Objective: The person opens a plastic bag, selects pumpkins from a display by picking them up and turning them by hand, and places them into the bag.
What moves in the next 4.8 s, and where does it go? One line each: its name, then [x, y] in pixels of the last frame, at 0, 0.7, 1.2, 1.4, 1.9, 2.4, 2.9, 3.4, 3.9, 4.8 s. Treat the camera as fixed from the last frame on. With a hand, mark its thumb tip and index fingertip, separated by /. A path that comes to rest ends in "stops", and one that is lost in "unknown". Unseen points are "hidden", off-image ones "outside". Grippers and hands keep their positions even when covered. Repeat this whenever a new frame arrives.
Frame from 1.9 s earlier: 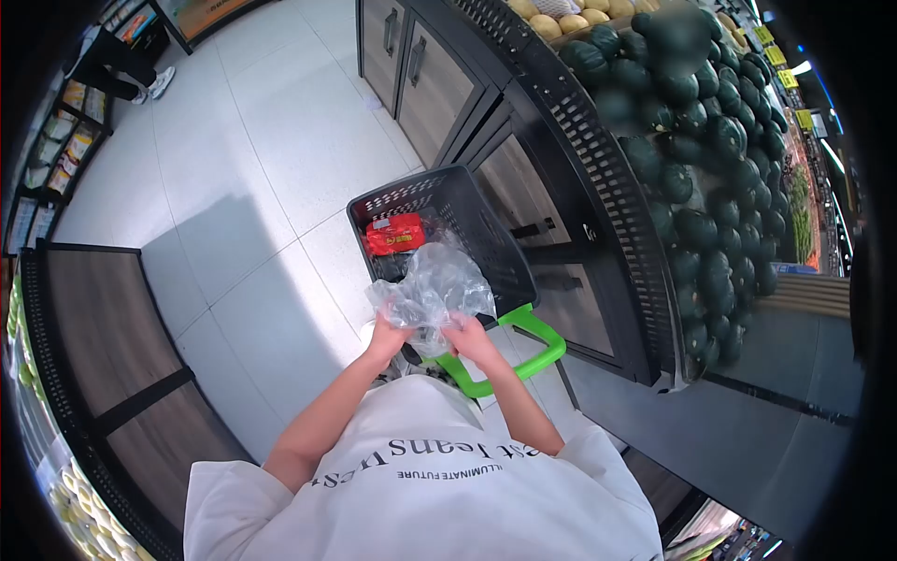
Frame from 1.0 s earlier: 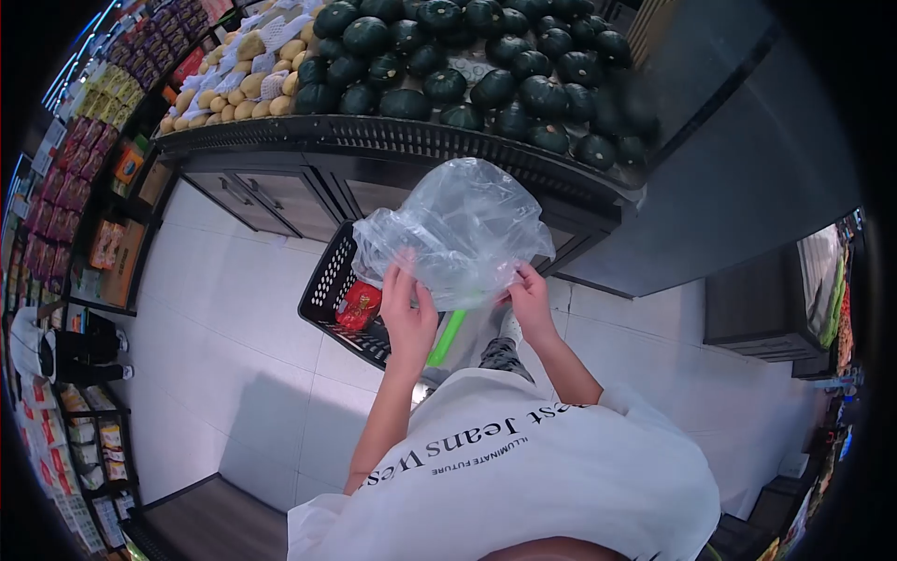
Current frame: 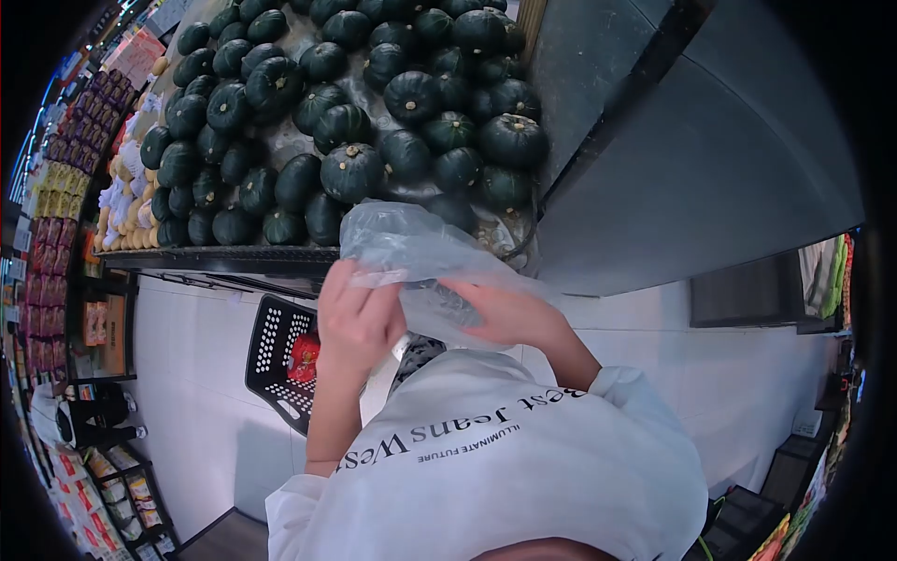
clear plastic bag: [428, 266] [329, 176] [317, 188] [331, 183] [323, 168] [250, 138] [240, 131] [260, 126] [286, 125] [362, 149]
left hand: [385, 296]/[397, 271] [398, 220]/[415, 195] [400, 190]/[406, 171] [411, 190]/[416, 174] [407, 197]/[413, 176] [393, 218]/[402, 196] [373, 229]/[383, 211] [384, 225]/[386, 208] [405, 222]/[416, 204] [382, 240]/[384, 229]
right hand: [460, 327]/[444, 281] [423, 264]/[410, 240] [475, 530]/[470, 522] [417, 503]/[412, 488] [393, 472]/[394, 454] [364, 430]/[368, 410] [317, 410]/[330, 393] [312, 392]/[327, 380] [357, 416]/[373, 407] [403, 218]/[397, 181]

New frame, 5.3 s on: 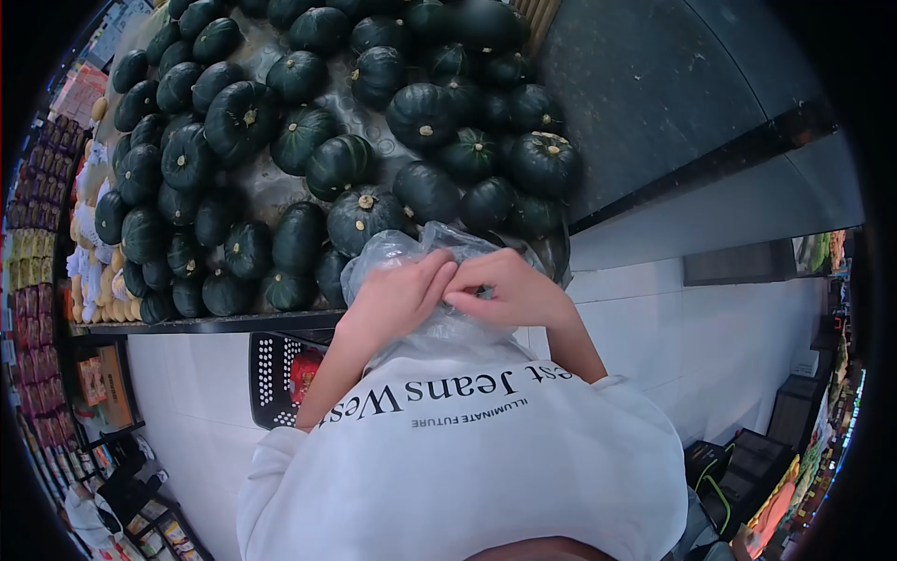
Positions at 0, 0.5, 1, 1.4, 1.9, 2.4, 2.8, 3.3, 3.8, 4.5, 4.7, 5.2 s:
clear plastic bag: [428, 288] [442, 274] stops
dark green pumpkin: [422, 115] [422, 115] [422, 115] [422, 115] [417, 111] [416, 115] [403, 135] [420, 127] [433, 112] [430, 113] [412, 117] [397, 121]
left hand: [448, 278]/[445, 254] [486, 218]/[483, 182] [495, 238]/[498, 199] [481, 231]/[480, 185] [381, 106]/[380, 103] [354, 119]/[394, 107] [339, 120]/[386, 92] [352, 113]/[411, 88] [370, 115]/[427, 99] [352, 116]/[404, 86] [342, 122]/[387, 90] [377, 121]/[373, 102]
right hand: [461, 309]/[442, 281] [480, 226]/[497, 176] [493, 227]/[496, 175] [484, 220]/[491, 163] [393, 143]/[444, 80] [416, 141]/[443, 85] [403, 176]/[436, 93] [407, 175]/[473, 83] [430, 132]/[501, 70] [437, 135]/[484, 77] [432, 126]/[473, 72] [336, 265]/[309, 191]

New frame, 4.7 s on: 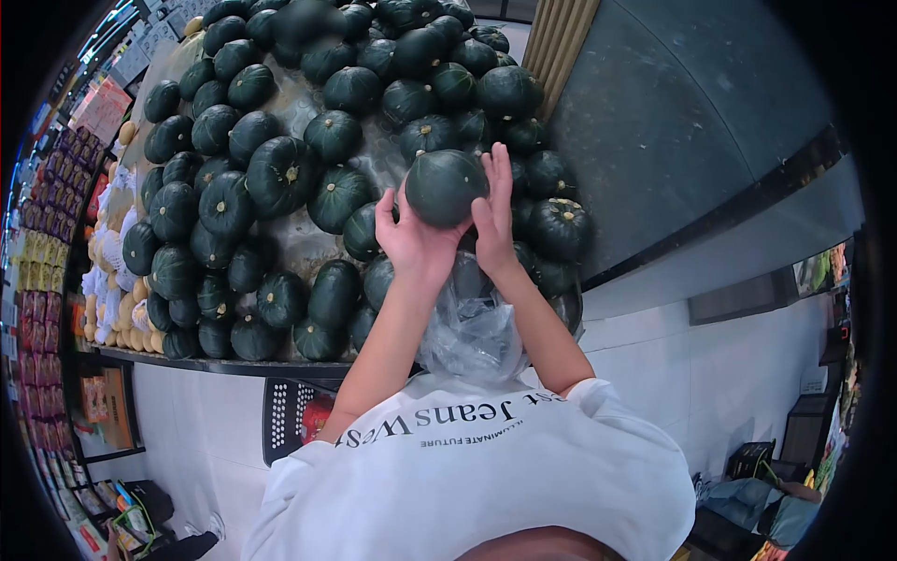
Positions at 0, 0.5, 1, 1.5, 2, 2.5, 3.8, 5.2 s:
dark green pumpkin: [446, 188] [431, 190] [442, 192] [463, 199] [473, 189] [478, 218] [458, 268] [470, 215]
left hand: [386, 191]/[424, 161] [419, 194]/[411, 172] [387, 197]/[416, 174] [424, 194]/[431, 164] [421, 187]/[417, 163] [419, 194]/[425, 169] [404, 229]/[450, 222] [435, 250]/[338, 180]
right hand: [469, 201]/[502, 148] [386, 326]/[364, 258] [423, 291]/[415, 243] [489, 208]/[502, 150] [512, 184]/[500, 150] [536, 171]/[476, 156] [515, 226]/[486, 162] [518, 199]/[478, 180]

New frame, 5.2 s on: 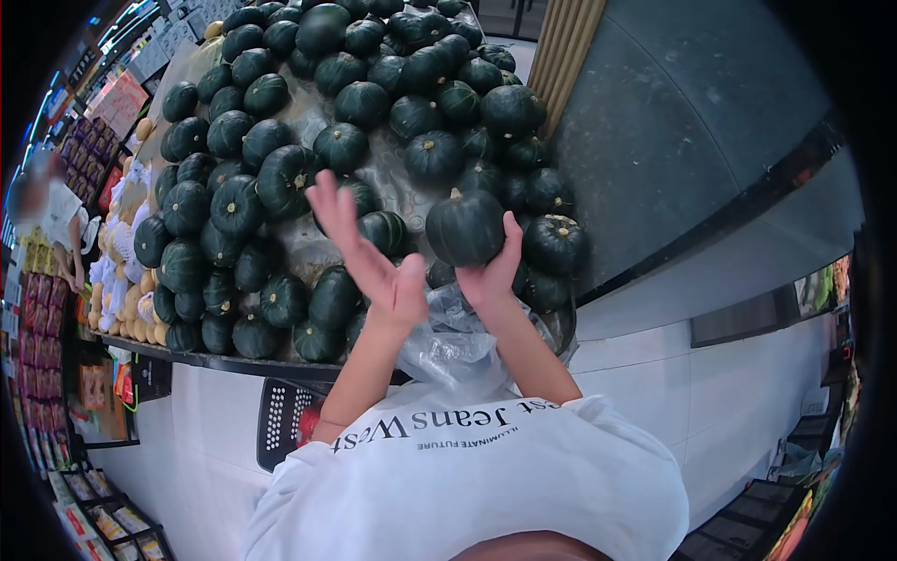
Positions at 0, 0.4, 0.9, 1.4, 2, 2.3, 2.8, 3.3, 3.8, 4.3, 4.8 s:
dark green pumpkin: [465, 227] [491, 229] [484, 232] [484, 235] [483, 248] [484, 251] [486, 250] [484, 239] [477, 229] [455, 216] [439, 210]
left hand: [423, 255]/[337, 187] [513, 249]/[508, 203] [464, 234]/[445, 205] [462, 233]/[411, 179] [482, 236]/[482, 194] [488, 248]/[474, 192] [499, 266]/[470, 189] [505, 267]/[458, 190] [507, 267]/[438, 176] [484, 243]/[415, 178] [426, 214]/[406, 185]
right hand: [511, 213]/[474, 194] [527, 210]/[488, 201] [526, 209]/[477, 199] [528, 210]/[478, 198] [525, 219]/[479, 204] [522, 224]/[479, 207] [523, 216]/[474, 201] [537, 217]/[490, 191] [526, 183]/[502, 177] [479, 197]/[439, 195] [482, 192]/[443, 194]

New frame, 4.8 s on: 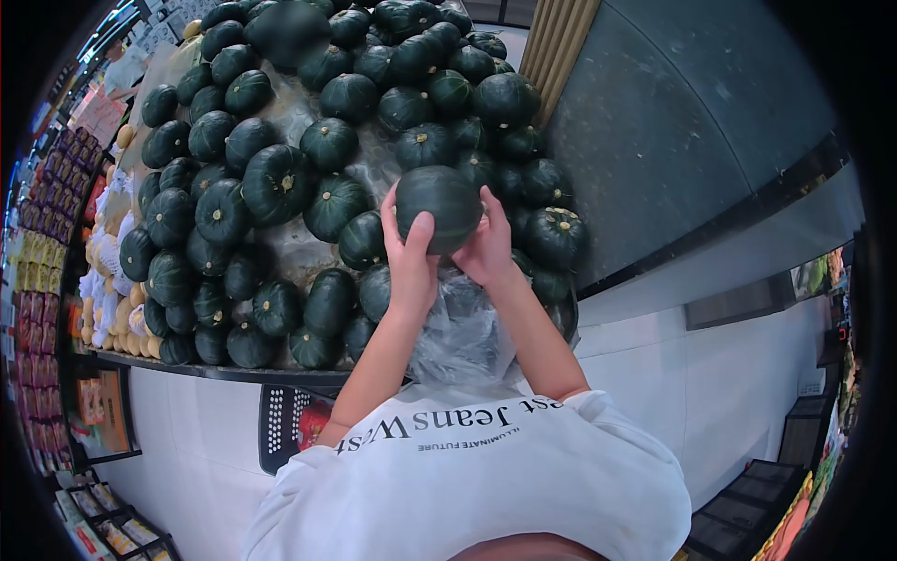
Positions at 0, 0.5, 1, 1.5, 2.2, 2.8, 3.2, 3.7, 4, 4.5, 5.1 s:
dark green pumpkin: [437, 209] [425, 210] [444, 221] [429, 214] [434, 209] [463, 194] [470, 201] [455, 217] [457, 217] [476, 221] [444, 222]
left hand: [426, 215]/[402, 183] [369, 197]/[444, 193] [390, 194]/[461, 208] [383, 196]/[452, 199] [386, 194]/[458, 200] [402, 207]/[428, 186] [387, 206]/[417, 182] [390, 208]/[428, 192] [391, 209]/[427, 194] [382, 207]/[408, 186] [391, 201]/[445, 191]
right hand: [481, 188]/[441, 191] [492, 188]/[493, 218] [514, 187]/[511, 226] [500, 189]/[506, 229] [504, 191]/[488, 186] [498, 177]/[460, 174] [519, 178]/[466, 171] [502, 193]/[451, 190] [502, 196]/[453, 191] [518, 197]/[470, 182] [548, 199]/[527, 170]

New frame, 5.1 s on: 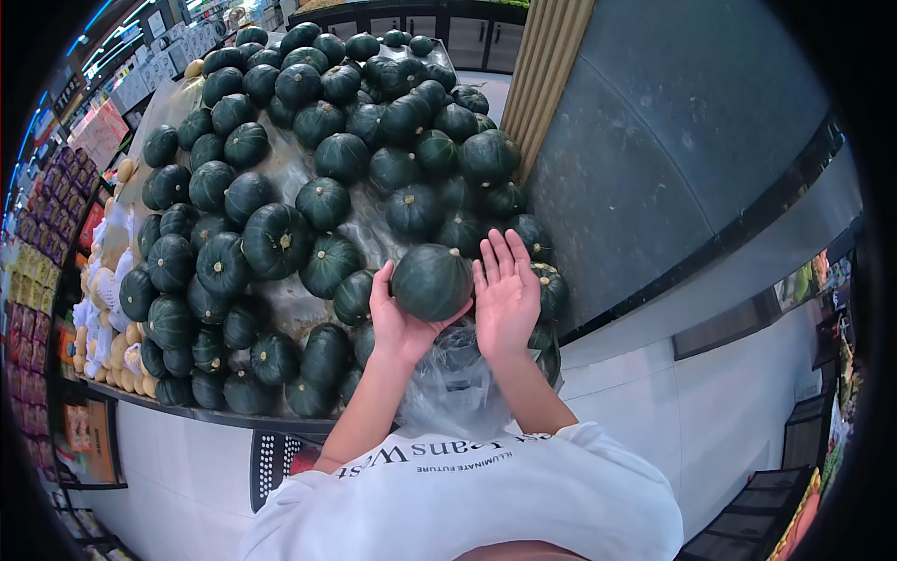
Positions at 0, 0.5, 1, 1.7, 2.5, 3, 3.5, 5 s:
dark green pumpkin: [432, 282] [402, 263] [413, 224] [460, 266] [389, 263] [402, 247] [445, 253] [461, 265]
left hand: [384, 263]/[432, 253] [350, 247]/[398, 230] [339, 209]/[389, 196] [349, 260]/[373, 251] [350, 249]/[407, 232] [342, 245]/[390, 221] [361, 272]/[408, 255] [351, 232]/[395, 212]
right hand: [525, 259]/[507, 231] [478, 272]/[460, 258] [487, 267]/[462, 259] [504, 242]/[456, 233] [526, 265]/[492, 246] [509, 274]/[467, 262] [535, 230]/[477, 208] [516, 251]/[470, 235]

